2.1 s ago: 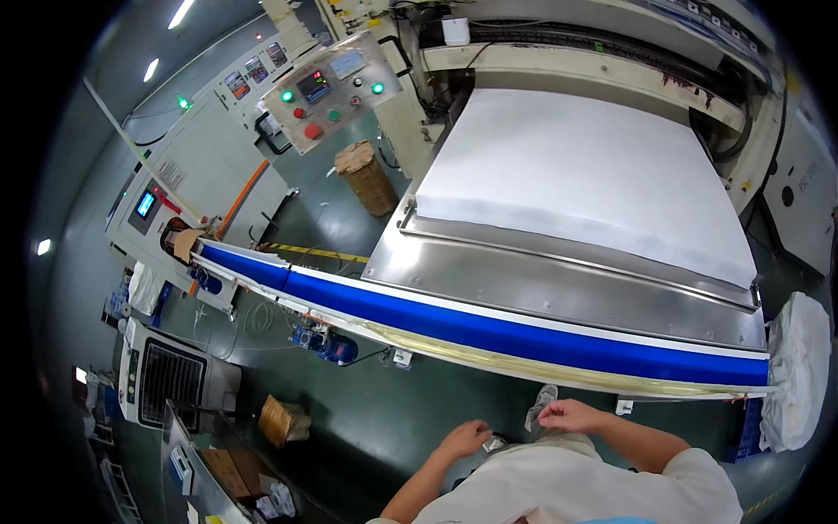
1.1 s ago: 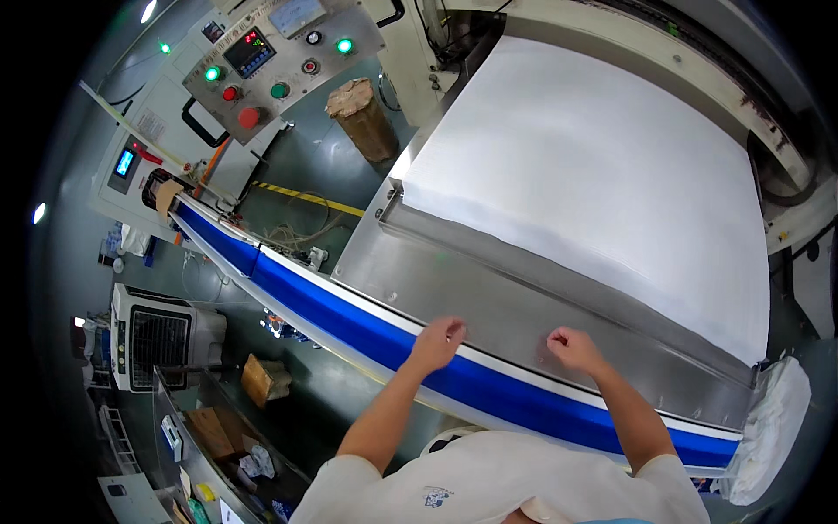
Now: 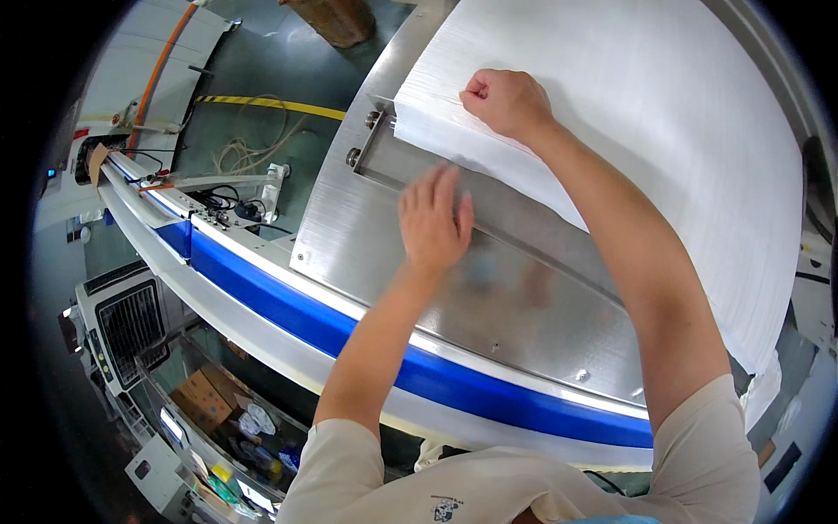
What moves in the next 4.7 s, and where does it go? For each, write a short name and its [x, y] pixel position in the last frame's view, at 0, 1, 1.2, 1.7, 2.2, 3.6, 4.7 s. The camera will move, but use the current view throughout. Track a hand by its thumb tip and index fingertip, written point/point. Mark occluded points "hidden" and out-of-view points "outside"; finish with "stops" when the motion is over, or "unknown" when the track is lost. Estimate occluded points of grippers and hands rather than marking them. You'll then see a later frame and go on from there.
white pleated sheet strip: [570, 196] [598, 233] [623, 248] [679, 303] [682, 311] [557, 424] [423, 396]
left hand: [462, 195]/[452, 166] [415, 150]/[413, 128] [396, 150]/[414, 117] [364, 110]/[366, 105] [346, 109]/[351, 101] [261, 284]/[254, 271] [458, 208]/[447, 183]
right hand: [470, 97]/[478, 95] [519, 159]/[528, 165] [650, 242]/[648, 255] [749, 341]/[743, 350] [747, 375]/[748, 369] [688, 458]/[688, 458] [632, 291]/[632, 288]

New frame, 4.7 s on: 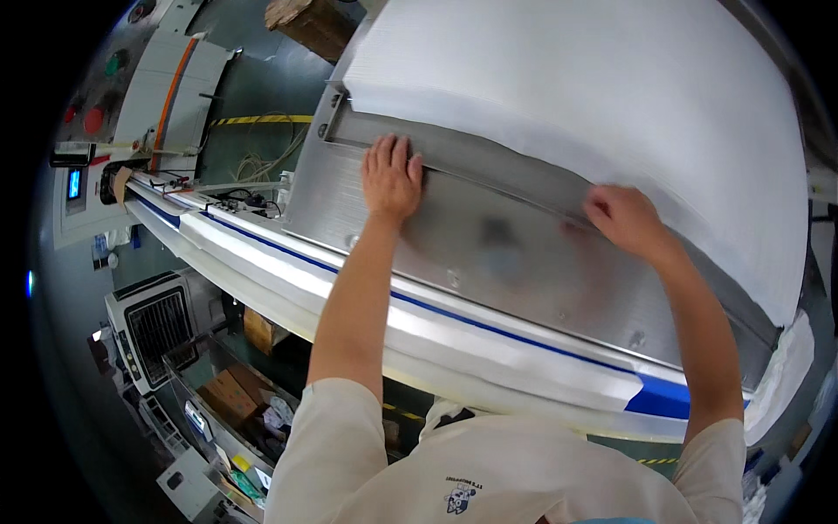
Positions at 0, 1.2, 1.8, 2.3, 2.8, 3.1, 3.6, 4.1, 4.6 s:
white pleated sheet strip: hidden [498, 118] [515, 149] [601, 193] [658, 238] [648, 240] [655, 232] [545, 382] [529, 372]
left hand: [417, 155]/[405, 135] [385, 85]/[378, 59] [379, 110]/[374, 91] [367, 102]/[378, 87] [334, 89]/[338, 86] [340, 87]/[342, 87] [274, 116]/[287, 106] [274, 279]/[274, 278] [293, 233]/[291, 222]
right hand: [598, 209]/[601, 208] [410, 58]/[416, 59] [414, 70]/[421, 73] [722, 236]/[723, 255] [773, 315]/[775, 311] [776, 331]/[777, 324] [789, 377]/[794, 363] [728, 428]/[728, 429] [716, 436]/[717, 436]

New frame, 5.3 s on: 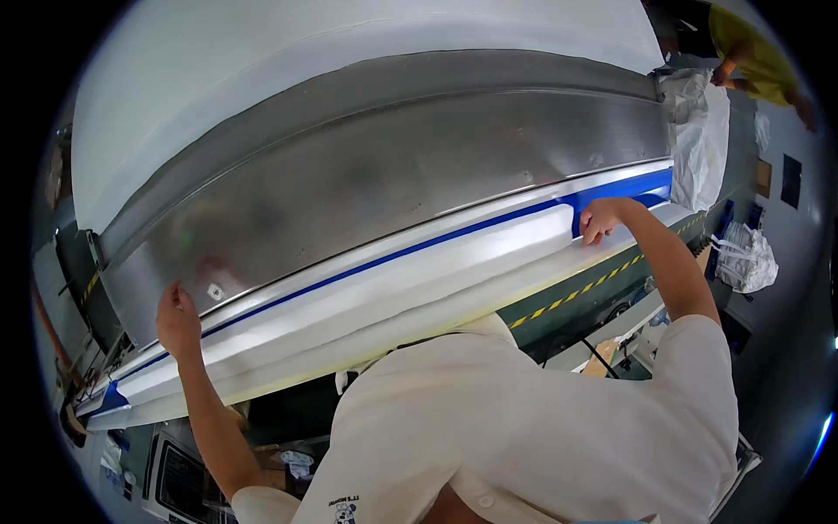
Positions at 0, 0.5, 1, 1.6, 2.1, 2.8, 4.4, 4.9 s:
white pleated sheet strip: hidden hidden hidden [150, 154] [153, 157] [355, 49] [413, 275] [353, 304]
left hand: [180, 292]/[175, 283] [144, 246]/[129, 240] [146, 225]/[135, 217] [126, 221]/[109, 217] [106, 209]/[93, 201] [99, 221]/[102, 210] [159, 385]/[162, 378] [157, 378]/[155, 377]
right hand: [588, 246]/[587, 240] [411, 144]/[422, 142] [103, 168]/[108, 158] [103, 162]/[107, 155] [99, 166]/[104, 159] [518, 4]/[537, 34] [684, 192]/[681, 188] [669, 204]/[668, 203]

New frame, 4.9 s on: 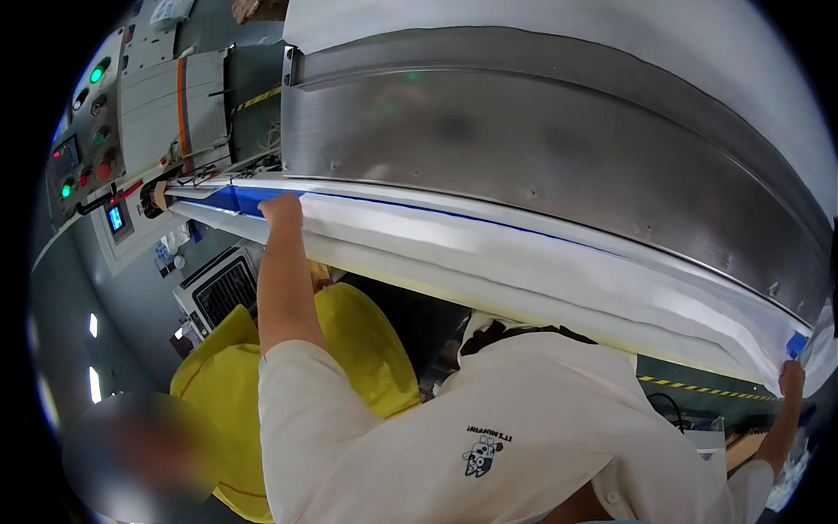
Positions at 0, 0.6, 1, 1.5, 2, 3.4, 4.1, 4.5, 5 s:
white pleated sheet strip: [524, 262] [613, 282] [611, 276] [544, 261] [395, 243] [308, 275] [337, 268] [350, 264] [343, 260]
left hand: [291, 203]/[288, 201] [536, 187]/[543, 175] [627, 257]/[637, 251] [597, 270]/[609, 261] [639, 338]/[652, 309] [553, 398]/[562, 387] [564, 367]/[569, 357] [563, 309]/[565, 295] [509, 298]/[513, 280]
right hand: [786, 373]/[786, 372] [777, 384]/[780, 375] [765, 379]/[768, 364] [734, 352]/[734, 331] [661, 341]/[672, 325] [365, 204]/[366, 243] [408, 194]/[399, 230] [486, 205]/[470, 247] [554, 240]/[548, 251]

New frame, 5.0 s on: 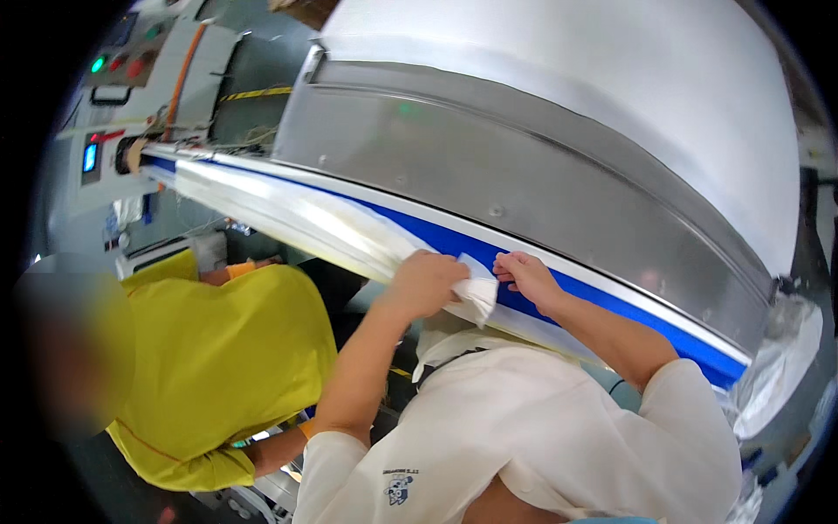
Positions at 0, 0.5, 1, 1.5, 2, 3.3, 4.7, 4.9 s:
white pleated sheet strip: [321, 223] [324, 214] [331, 215] [321, 211] [314, 208] [218, 181] hidden hidden
left hand: [456, 298]/[461, 282] [445, 299]/[456, 289] [456, 284]/[463, 271] [454, 277]/[461, 265] [447, 273]/[453, 261] [468, 252]/[455, 238] [387, 98]/[380, 83] [378, 89]/[368, 73]
right hand: [501, 254]/[493, 268] [484, 265]/[485, 268] [499, 261]/[496, 256] [494, 272]/[485, 266] [475, 306]/[479, 266] [510, 273]/[511, 270] [370, 26]/[377, 26] [372, 24]/[378, 23]

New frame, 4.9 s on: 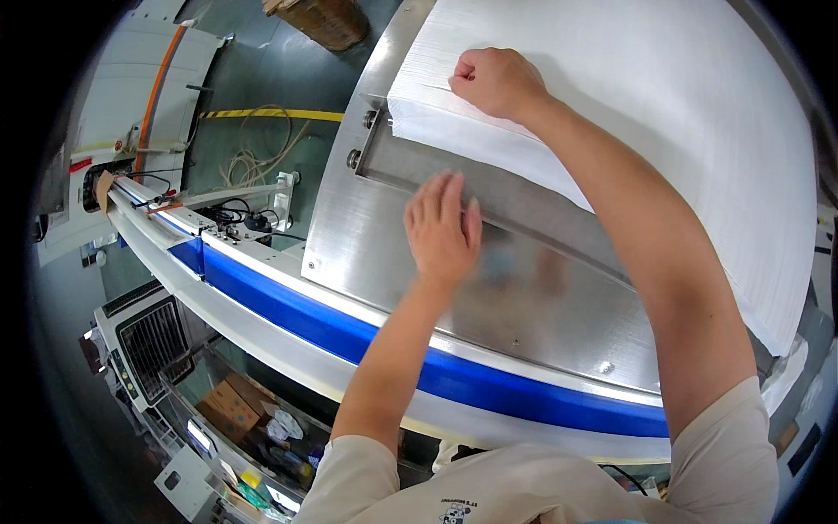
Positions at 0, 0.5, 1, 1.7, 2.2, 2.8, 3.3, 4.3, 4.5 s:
white pleated sheet strip: hidden [551, 166] [586, 214] [658, 271] [652, 271] [621, 342] [551, 407] [523, 385] [523, 385]
left hand: [471, 203]/[456, 172] [429, 124]/[423, 95] [388, 149]/[403, 118] [340, 109]/[345, 102] [358, 112]/[362, 107] [278, 229]/[289, 219] [298, 327]/[293, 322] [393, 283]/[384, 267] [391, 262]/[382, 239]
right hand: [461, 82]/[466, 81] [461, 78]/[465, 77] [632, 201]/[634, 210] [770, 339]/[770, 339] [772, 361]/[774, 351] [758, 424]/[761, 413] [719, 439]/[720, 441] [684, 437]/[687, 435] [685, 413]/[685, 415]

